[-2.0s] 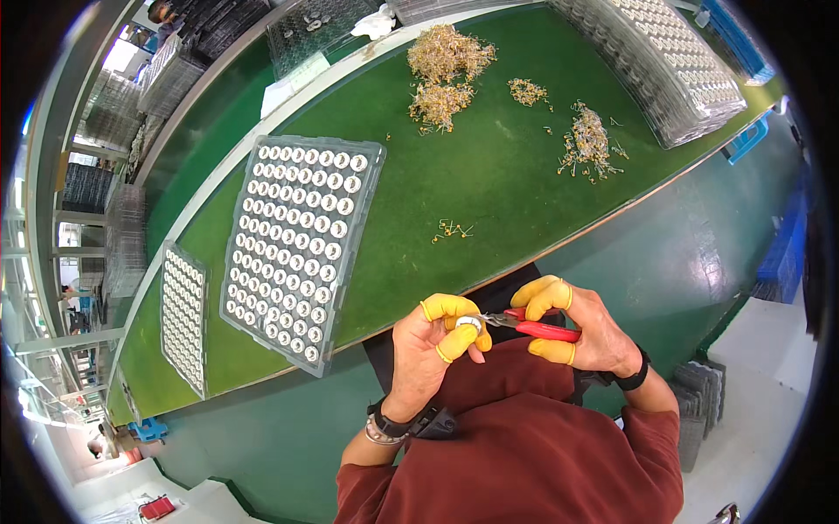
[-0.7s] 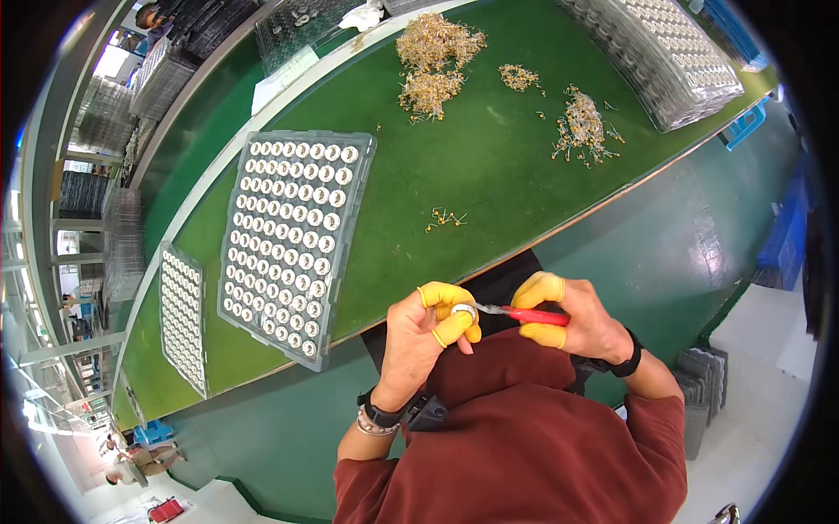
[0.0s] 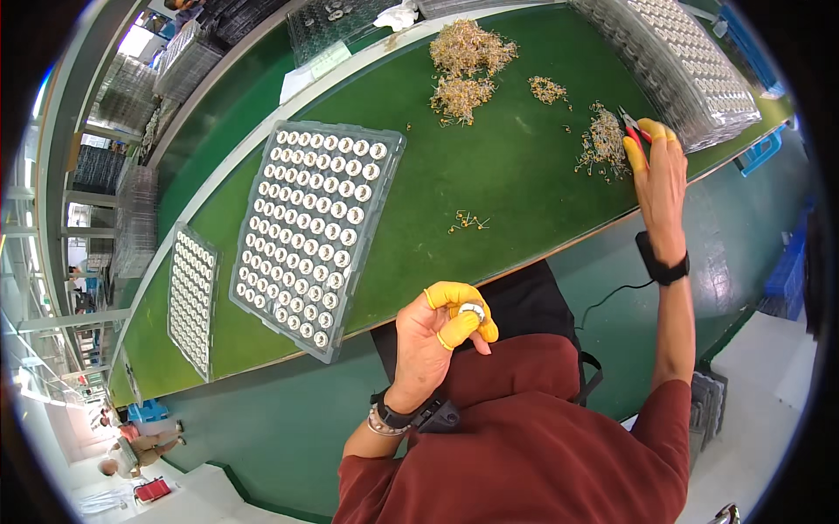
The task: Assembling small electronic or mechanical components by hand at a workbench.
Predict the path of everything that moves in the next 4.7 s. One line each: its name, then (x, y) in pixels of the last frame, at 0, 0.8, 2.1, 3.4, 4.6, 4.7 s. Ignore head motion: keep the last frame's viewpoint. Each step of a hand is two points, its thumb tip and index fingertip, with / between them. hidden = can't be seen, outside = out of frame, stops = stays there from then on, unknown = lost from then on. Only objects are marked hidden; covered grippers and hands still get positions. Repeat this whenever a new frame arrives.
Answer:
round white and silver component: (472, 312) (472, 322) (474, 327) (456, 320) stops
left hand: (474, 312)/(479, 298) (480, 325)/(485, 308) (471, 324)/(473, 297) (456, 325)/(451, 308) stops
right hand: (632, 139)/(647, 126) (497, 324)/(481, 318) (495, 310)/(485, 292) (462, 328)/(477, 309) (460, 320)/(466, 305) (459, 321)/(465, 306)

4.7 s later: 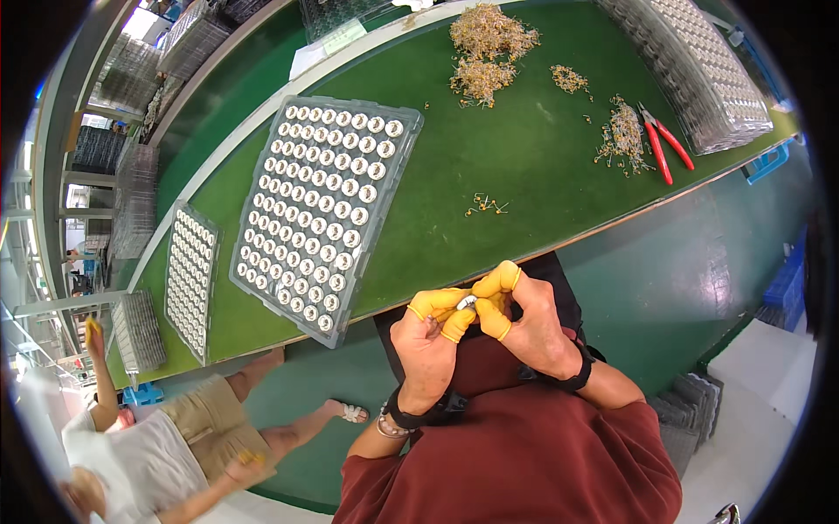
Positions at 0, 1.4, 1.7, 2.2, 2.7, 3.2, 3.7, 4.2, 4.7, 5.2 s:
round white and silver component: (467, 303) (467, 310) (465, 310) (463, 313) (470, 311) (464, 302) (456, 289) (461, 288) (465, 285) (474, 289)
left hand: (470, 309)/(461, 293) (467, 313)/(468, 297) (466, 316)/(468, 299) (466, 316)/(470, 302) (468, 310)/(468, 290) (453, 303)/(459, 290) (450, 289)/(456, 276) (455, 292)/(457, 277) (460, 291)/(458, 274) (466, 295)/(470, 281)
right hand: (475, 307)/(482, 292) (480, 317)/(482, 299) (477, 322)/(478, 301) (476, 329)/(475, 307) (482, 327)/(479, 293) (470, 316)/(469, 289) (510, 206)/(510, 197) (501, 219)/(496, 203) (505, 226)/(511, 218) (486, 270)/(486, 272)

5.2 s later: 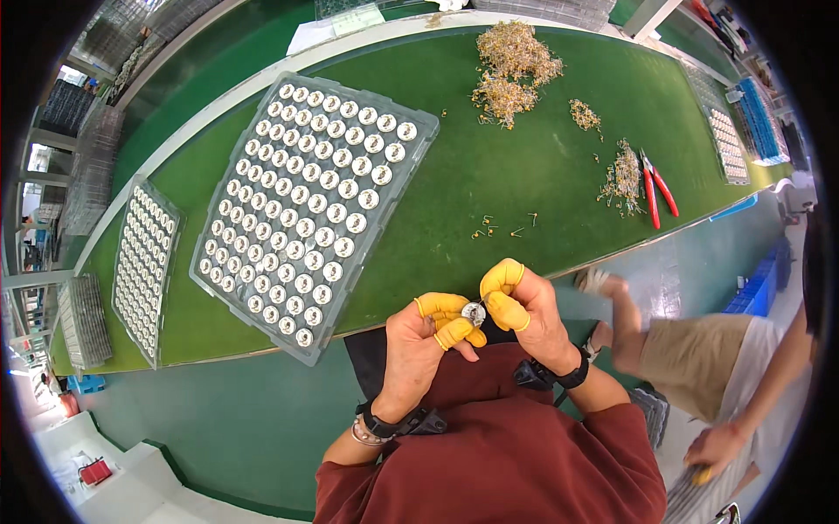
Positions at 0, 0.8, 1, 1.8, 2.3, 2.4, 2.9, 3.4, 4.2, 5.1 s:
round white and silver component: (473, 313) (473, 315) (471, 316) (469, 316) (474, 310) (496, 306) (460, 317) (472, 325) (476, 331) (477, 332)
left hand: (466, 319)/(469, 304) (467, 321)/(468, 307) (465, 321)/(466, 306) (471, 329)/(463, 313) (474, 319)/(470, 304) (494, 316)/(493, 303) (457, 325)/(455, 309) (473, 336)/(465, 320) (474, 340)/(472, 322) (475, 340)/(476, 323)
right hand: (490, 296)/(488, 297) (485, 308)/(490, 300) (483, 310)/(487, 299) (484, 324)/(483, 306) (486, 307)/(489, 300) (507, 301)/(511, 298) (472, 314)/(478, 301) (480, 318)/(492, 316) (493, 333)/(492, 317) (493, 328)/(491, 313)

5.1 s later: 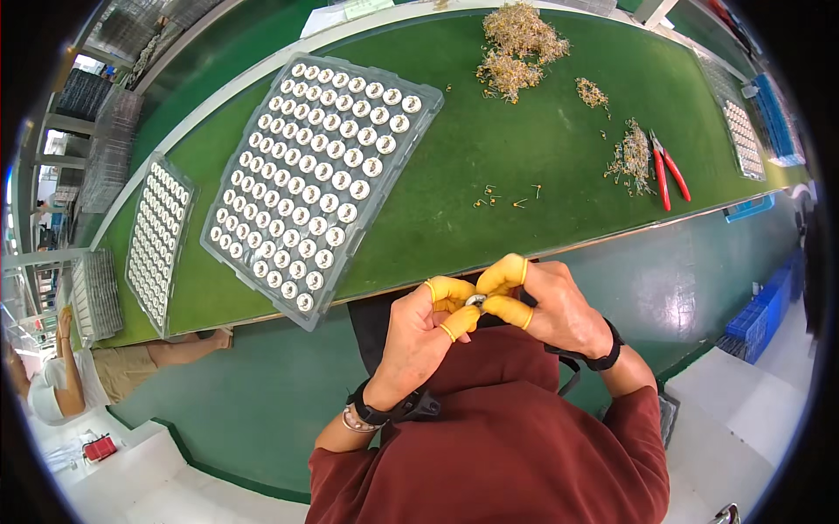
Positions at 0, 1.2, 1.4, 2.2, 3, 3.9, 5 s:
round white and silver component: (476, 301) (477, 313) (474, 314) (464, 316) (463, 317) (458, 301) (454, 305)
left hand: (475, 311)/(476, 294) (477, 316)/(476, 298) (476, 318)/(475, 299) (473, 319)/(474, 302) (466, 320)/(466, 309) (453, 306)/(455, 287) (455, 301)/(458, 292)
right hand: (492, 297)/(490, 282) (486, 301)/(486, 295) (483, 301)/(483, 296) (481, 320)/(478, 308) (480, 314)/(481, 295) (471, 313)/(466, 281) (462, 319)/(459, 294)

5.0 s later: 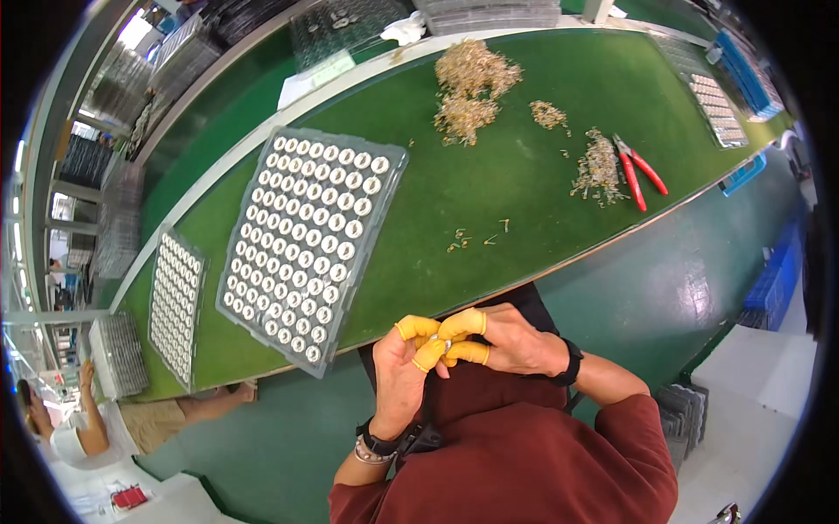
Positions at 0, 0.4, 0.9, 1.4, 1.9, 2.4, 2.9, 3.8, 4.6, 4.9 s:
round white and silver component: (440, 342) (438, 320) (422, 306) (332, 336) (257, 320) stops
left hand: (440, 338)/(443, 330) (431, 321)/(437, 310) (419, 309)/(427, 300) (343, 339)/(336, 327) (262, 322)/(254, 322) (262, 320)/(257, 321) (263, 325)/(258, 323) stops
right hand: (450, 354)/(442, 333) (491, 286)/(491, 265) (514, 222)/(528, 219) (533, 220)/(541, 218) (541, 215)/(541, 212) (538, 205)/(542, 202) (535, 204)/(541, 202) (531, 207)/(536, 202) stops

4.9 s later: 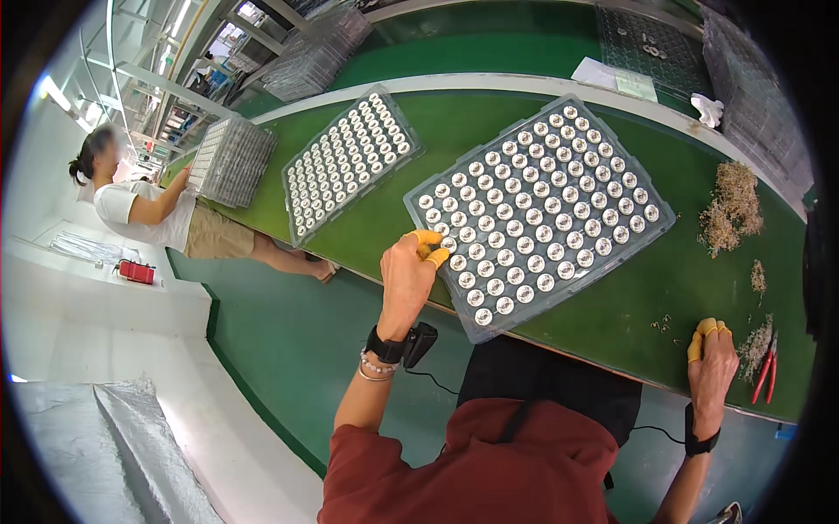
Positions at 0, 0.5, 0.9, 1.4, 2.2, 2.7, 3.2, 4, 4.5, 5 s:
round white and silver component: (440, 229) (440, 229) (442, 229) (424, 222) (627, 378) (628, 382) (621, 379) stops
left hand: (443, 251)/(434, 242) (441, 251)/(432, 244) (437, 233)/(428, 227) (410, 222)/(403, 217) (616, 382)/(625, 365) (617, 385)/(625, 368) (612, 384)/(620, 365) (611, 376)/(619, 372) (609, 373)/(619, 373) (612, 383)/(618, 373)
right hand: (703, 336)/(708, 332) (703, 336)/(709, 333) (705, 336)/(709, 334) (692, 346)/(697, 341) (646, 369)/(646, 370) (635, 376)/(640, 374) (628, 378)/(637, 376) stops

